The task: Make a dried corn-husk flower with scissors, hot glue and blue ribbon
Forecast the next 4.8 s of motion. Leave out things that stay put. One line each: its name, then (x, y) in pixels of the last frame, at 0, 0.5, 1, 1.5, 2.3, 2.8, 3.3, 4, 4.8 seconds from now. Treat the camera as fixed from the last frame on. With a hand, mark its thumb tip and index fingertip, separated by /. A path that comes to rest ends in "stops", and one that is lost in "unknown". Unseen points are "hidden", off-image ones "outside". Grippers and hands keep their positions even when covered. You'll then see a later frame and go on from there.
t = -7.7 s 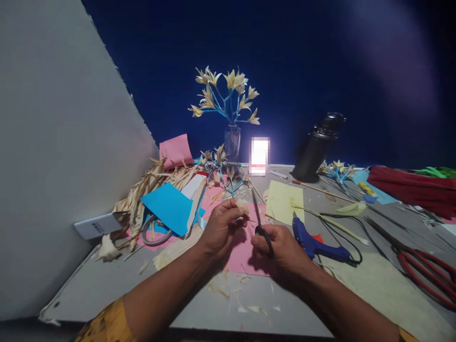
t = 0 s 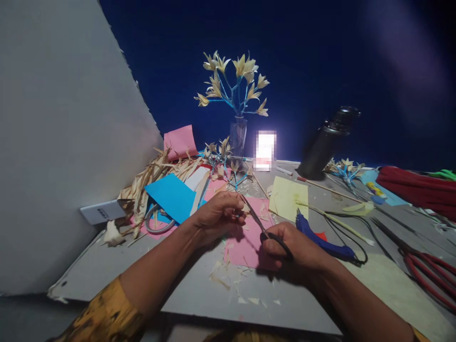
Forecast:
small black-handled scissors: (265, 232) (265, 229) (263, 231) (263, 233) (278, 209) (286, 208) (276, 210) (257, 226) (258, 226)
small corn-husk petal: (244, 207) (245, 201) (243, 203) (243, 204) (253, 213) (264, 224) (256, 210) (247, 200) (248, 201)
left hand: (247, 209)/(240, 209) (244, 203)/(239, 201) (245, 205)/(237, 204) (244, 206)/(237, 204) (251, 206)/(244, 206) (267, 224)/(259, 222) (259, 204)/(251, 210) (255, 203)/(248, 207) (254, 202)/(248, 209)
right hand: (260, 249)/(277, 262) (258, 243)/(275, 258) (255, 247)/(273, 260) (256, 249)/(274, 263) (260, 226)/(265, 222) (266, 222)/(270, 218) (263, 218)/(262, 229) (248, 232)/(254, 250) (250, 234)/(261, 251)

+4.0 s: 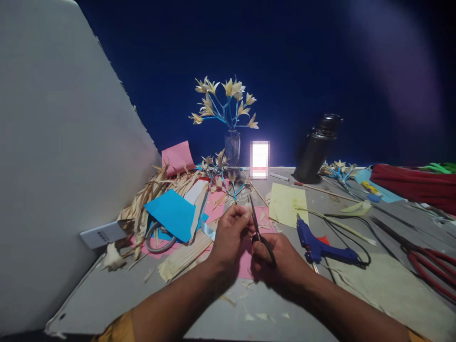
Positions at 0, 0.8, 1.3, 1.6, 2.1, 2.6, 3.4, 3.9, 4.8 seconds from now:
small black-handled scissors: (258, 236) (260, 236) (260, 236) (260, 236) (268, 227) (289, 215) (282, 216) (263, 228) (329, 188)
small corn-husk petal: (247, 211) (247, 211) (247, 212) (248, 212) (251, 217) (269, 229) (268, 225) (262, 228) hidden
left hand: (254, 213)/(247, 217) (253, 212)/(248, 219) (253, 212)/(248, 220) (252, 212)/(247, 219) (256, 214)/(249, 217) (272, 230)/(264, 232) (270, 226)/(261, 226) (270, 231)/(268, 227) (265, 188)/(266, 191)
right hand: (250, 243)/(258, 261) (251, 245)/(264, 261) (252, 246)/(264, 261) (250, 246)/(263, 262) (253, 236)/(261, 244) (267, 229)/(273, 222) (269, 229)/(275, 236) (260, 250)/(263, 251) (322, 193)/(316, 193)

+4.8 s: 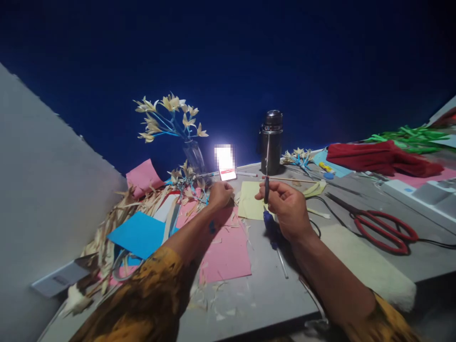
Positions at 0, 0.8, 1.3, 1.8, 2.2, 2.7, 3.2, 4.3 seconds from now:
small black-handled scissors: (266, 182) (265, 181) (262, 184) (261, 185) (258, 186) (256, 188) (255, 189) (248, 192)
small corn-husk petal: hidden hidden hidden hidden hidden hidden (227, 177) (203, 163)
left hand: (233, 191)/(233, 193) (237, 198)/(237, 199) (232, 190)/(233, 189) (232, 190)/(234, 191) (230, 187)/(232, 188) (234, 191)/(235, 195) (231, 175)/(228, 182) (206, 167)/(205, 169)
right hand: (259, 188)/(259, 189) (258, 187)/(259, 190) (255, 191)/(256, 194) (253, 192)/(254, 192) (251, 192)/(253, 197) (249, 195)/(251, 197) (248, 194)/(251, 204) (245, 195)/(243, 209)

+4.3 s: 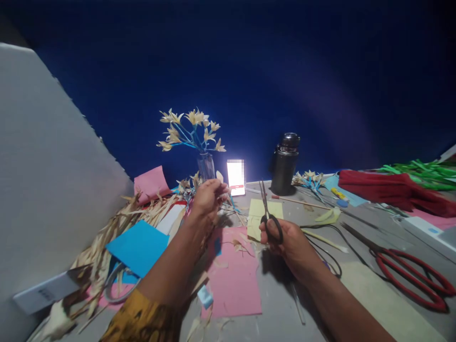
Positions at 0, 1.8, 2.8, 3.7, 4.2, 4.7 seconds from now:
small black-handled scissors: (267, 216) (241, 244) (237, 250) (240, 246) (235, 255) (235, 256)
small corn-husk petal: (219, 178) (213, 221) (219, 227) (219, 225) (220, 227) (219, 230)
left hand: (222, 183)/(220, 184) (217, 226)/(212, 227) (223, 233)/(216, 231) (226, 235)/(219, 234) (225, 235)/(219, 235) (226, 234)/(220, 238)
right hand: (266, 220)/(260, 234) (237, 252)/(240, 265) (233, 256)/(234, 272) (233, 252)/(240, 270) (228, 264)/(235, 277) (227, 269)/(237, 278)

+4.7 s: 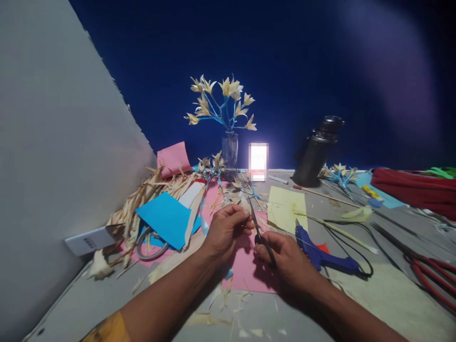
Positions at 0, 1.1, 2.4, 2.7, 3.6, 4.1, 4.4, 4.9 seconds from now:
small black-handled scissors: (259, 236) (285, 218) (259, 238) (258, 237) (259, 238) (287, 215) stops
small corn-husk petal: (245, 208) (262, 226) (250, 220) (250, 220) (250, 223) (264, 230) (267, 236) (267, 229)
left hand: (253, 213)/(245, 217) (272, 239)/(269, 235) (255, 216)/(246, 218) (254, 216)/(245, 216) (253, 219)/(244, 219) (265, 239)/(257, 235) (270, 242)/(262, 237) (272, 232)/(263, 234)
right hand: (251, 246)/(260, 256) (268, 230)/(272, 227) (251, 248)/(255, 253) (252, 250)/(259, 256) (253, 245)/(261, 258) (269, 233)/(272, 223) (271, 231)/(274, 225) (271, 228)/(275, 223)

